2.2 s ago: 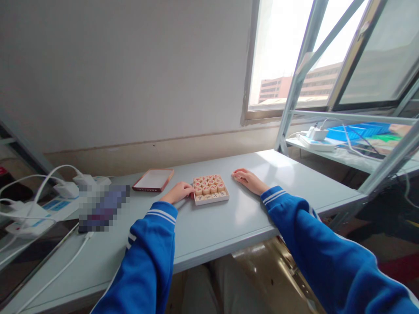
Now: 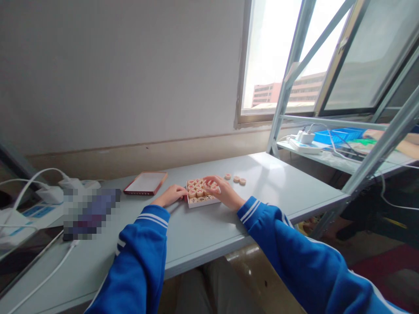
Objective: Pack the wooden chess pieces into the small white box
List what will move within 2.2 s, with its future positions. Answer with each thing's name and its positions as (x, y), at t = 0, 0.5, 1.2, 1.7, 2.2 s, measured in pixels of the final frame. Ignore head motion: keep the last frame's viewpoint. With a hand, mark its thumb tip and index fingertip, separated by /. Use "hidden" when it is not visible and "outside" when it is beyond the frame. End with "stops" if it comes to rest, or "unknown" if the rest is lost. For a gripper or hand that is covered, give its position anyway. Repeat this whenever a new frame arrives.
round wooden chess piece: (213, 185) (194, 194) stops
right hand: (206, 188)/(203, 180) (194, 199)/(190, 192) (194, 200)/(189, 194) (227, 179)/(225, 172) (222, 182)/(223, 181)

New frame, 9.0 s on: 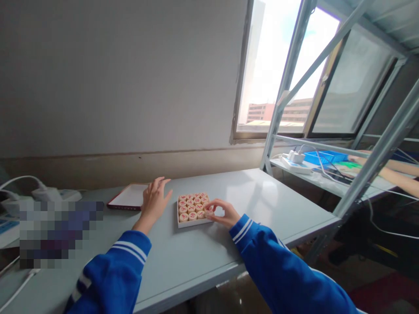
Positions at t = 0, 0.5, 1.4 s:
red printed box lid: (130, 197) (132, 198) (195, 203)
left hand: (170, 190)/(170, 181) (150, 199)/(156, 189) (182, 195)/(181, 185)
right hand: (208, 216)/(206, 210) (209, 215)/(207, 214) (207, 213)/(213, 190)

